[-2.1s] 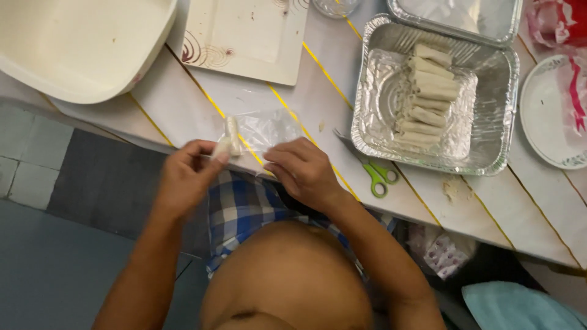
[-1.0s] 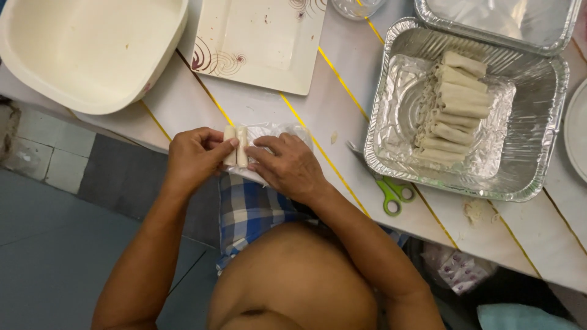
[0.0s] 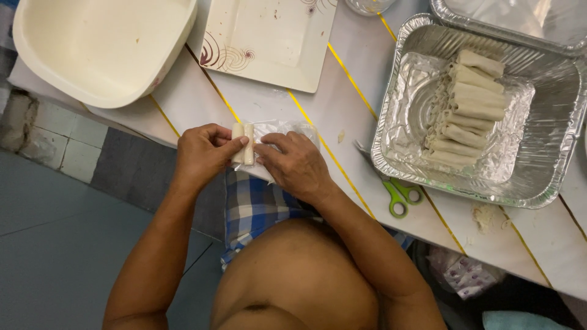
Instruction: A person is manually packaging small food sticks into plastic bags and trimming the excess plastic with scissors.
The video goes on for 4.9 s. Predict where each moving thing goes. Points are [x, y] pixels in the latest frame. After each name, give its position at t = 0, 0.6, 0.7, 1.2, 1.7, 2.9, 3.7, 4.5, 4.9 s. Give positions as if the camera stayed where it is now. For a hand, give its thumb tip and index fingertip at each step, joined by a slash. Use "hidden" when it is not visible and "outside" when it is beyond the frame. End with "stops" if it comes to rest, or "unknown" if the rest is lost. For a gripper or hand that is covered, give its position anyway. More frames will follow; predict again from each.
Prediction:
white rolled food stick: [238, 143] [236, 145] [237, 145] [246, 159] [269, 172] [235, 145] [238, 143] [280, 181] [317, 187]
left hand: [243, 140]/[233, 139] [240, 142]/[232, 140] [240, 142]/[231, 138] [258, 161]/[247, 148] [274, 175]/[269, 162] [236, 142]/[229, 138] [240, 140]/[232, 137] [284, 176]/[278, 170] [310, 186]/[300, 179]
right hand: [257, 156]/[257, 146] [253, 159]/[253, 146] [254, 159]/[253, 147] [269, 166]/[269, 150] [278, 182]/[284, 159] [298, 152]/[305, 137] [307, 161]/[311, 145] [280, 210]/[294, 176] [319, 201]/[330, 184]

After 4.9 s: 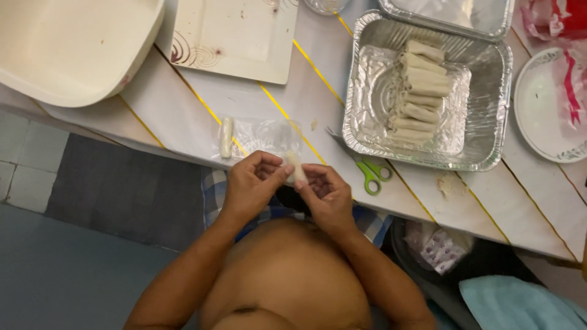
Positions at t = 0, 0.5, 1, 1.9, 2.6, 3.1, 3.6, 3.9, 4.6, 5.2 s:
clear plastic bag: [260, 138] [259, 139] [260, 144] [257, 149] [252, 151] [249, 151] [245, 152] [244, 154] [264, 153] [265, 153]
white rolled food stick: [227, 138] [227, 138] [227, 138] [225, 138] [223, 137] [222, 137] [221, 137] [220, 138] [244, 135] [242, 135]
white rolled food stick: [295, 169] [329, 166] [308, 173] [293, 169] [274, 159] [263, 157] [253, 156] [255, 159] [280, 160] [278, 159]
left hand: [289, 168]/[279, 163] [293, 151]/[277, 156] [283, 168]/[275, 169] [280, 174]/[275, 174] [273, 182]/[269, 182] [272, 185]/[270, 184] [269, 188]/[265, 187] [266, 193]/[254, 188] [274, 189]/[271, 190] [285, 198]/[282, 199]
right hand: [299, 182]/[307, 165] [328, 176]/[339, 161] [307, 184]/[314, 170] [294, 178]/[297, 168] [279, 171]/[286, 159] [273, 175]/[279, 157] [269, 174]/[274, 168] [269, 178]/[279, 177] [291, 178]/[296, 170] [285, 185]/[290, 163]

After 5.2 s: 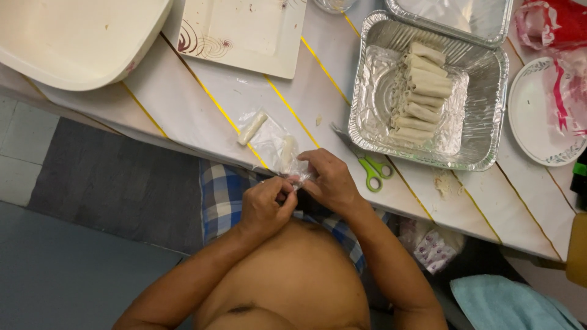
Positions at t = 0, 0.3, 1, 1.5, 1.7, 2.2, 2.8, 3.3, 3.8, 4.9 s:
white rolled food stick: [288, 152] [288, 152] [286, 150] [286, 147] [286, 146] [288, 145] [284, 147] [278, 151] [271, 148] [272, 151]
left hand: [294, 192]/[291, 193] [293, 194]/[292, 196] [291, 189]/[280, 184] [282, 176]/[284, 177] [287, 177]/[287, 178] [287, 171]/[288, 171] [290, 181]/[291, 180] stops
right hand: [293, 179]/[299, 157] [293, 170]/[298, 155] [290, 167]/[300, 158] [291, 166]/[296, 158] [291, 164]/[296, 154] [294, 162]/[298, 157] [286, 165]/[297, 153] [288, 166]/[293, 154] [283, 164]/[297, 152] [289, 158]/[296, 149]

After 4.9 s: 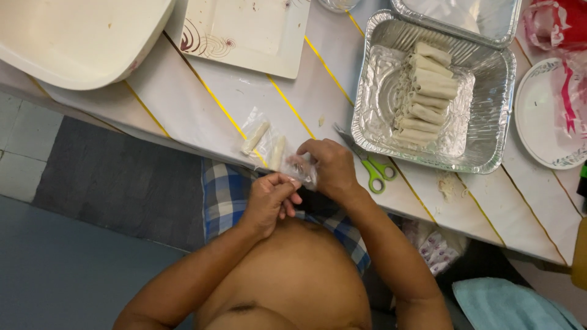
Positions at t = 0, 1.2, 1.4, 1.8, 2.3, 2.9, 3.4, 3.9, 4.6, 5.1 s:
white rolled food stick: [256, 138] [266, 138] [266, 138] [266, 139] [271, 139] [276, 136] [274, 136] [269, 137] [269, 133] [266, 129]
white rolled food stick: [277, 153] [286, 160] [282, 154] [279, 152] [280, 148] [284, 145] [281, 142] [278, 143] [274, 140] [271, 136]
left hand: [297, 184]/[296, 185] [297, 192]/[296, 194] [299, 193]/[298, 194] [302, 192]/[300, 192] [305, 193]/[303, 194] [301, 187]/[302, 190] [308, 185]/[308, 192] [307, 186]/[307, 191] [306, 183]/[306, 189] [301, 179]/[301, 187]
right hand: [294, 160]/[301, 151] [289, 174]/[302, 156] [283, 165]/[300, 154] [285, 158]/[294, 153] [282, 164]/[297, 148] [289, 158]/[304, 146] [297, 146]/[307, 143] [294, 145]/[303, 139] [296, 148]/[305, 139] [291, 146]/[299, 131]

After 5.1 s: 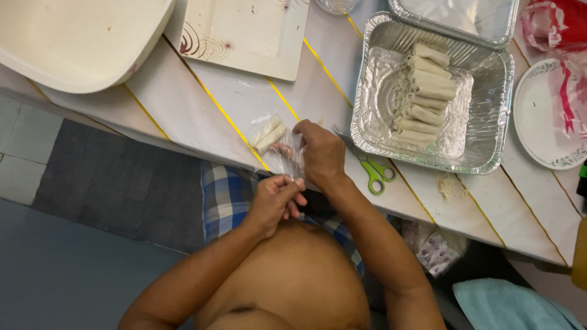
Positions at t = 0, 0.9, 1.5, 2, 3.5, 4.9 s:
clear plastic bag: [280, 147] [289, 148] [285, 136] [288, 133] [283, 124] [285, 127]
white rolled food stick: [266, 131] [269, 121] [258, 111] [263, 113] stops
white rolled food stick: [271, 138] [275, 127] [269, 117] [277, 119] [278, 113] [278, 113]
white rolled food stick: hidden hidden hidden hidden [319, 151] [250, 117]
left hand: [302, 181]/[302, 188] [272, 136]/[273, 103] [263, 117]/[251, 91] [264, 113]/[246, 95] [292, 129]/[298, 122] [244, 120]/[243, 106]
right hand: [291, 147]/[299, 133] [310, 147]/[316, 142] [366, 169]/[373, 167] [477, 125]/[492, 112] [343, 149]/[329, 145] [289, 146]/[292, 138]

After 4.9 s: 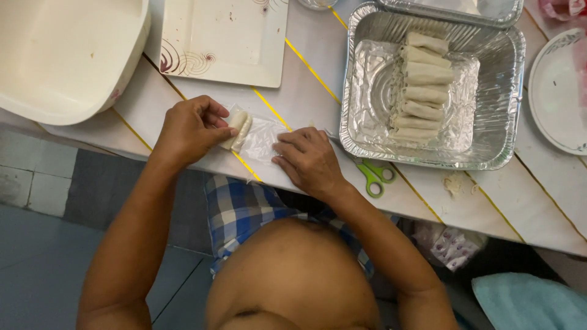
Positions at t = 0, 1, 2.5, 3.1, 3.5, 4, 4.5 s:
white rolled food stick: [233, 129] [233, 129] [252, 150] [253, 147] [241, 140] [225, 138] [235, 130]
left hand: [228, 133]/[225, 119] [230, 133]/[226, 121] [257, 156]/[252, 140] [258, 153]/[249, 140] [240, 140]/[238, 138] [227, 141]/[215, 131] [233, 134]/[229, 124]
right hand: [274, 156]/[276, 148] [280, 156]/[280, 153] [282, 171]/[287, 156] [284, 173]/[288, 153] [281, 175]/[285, 157] [281, 175]/[282, 162] [271, 155]/[269, 147]

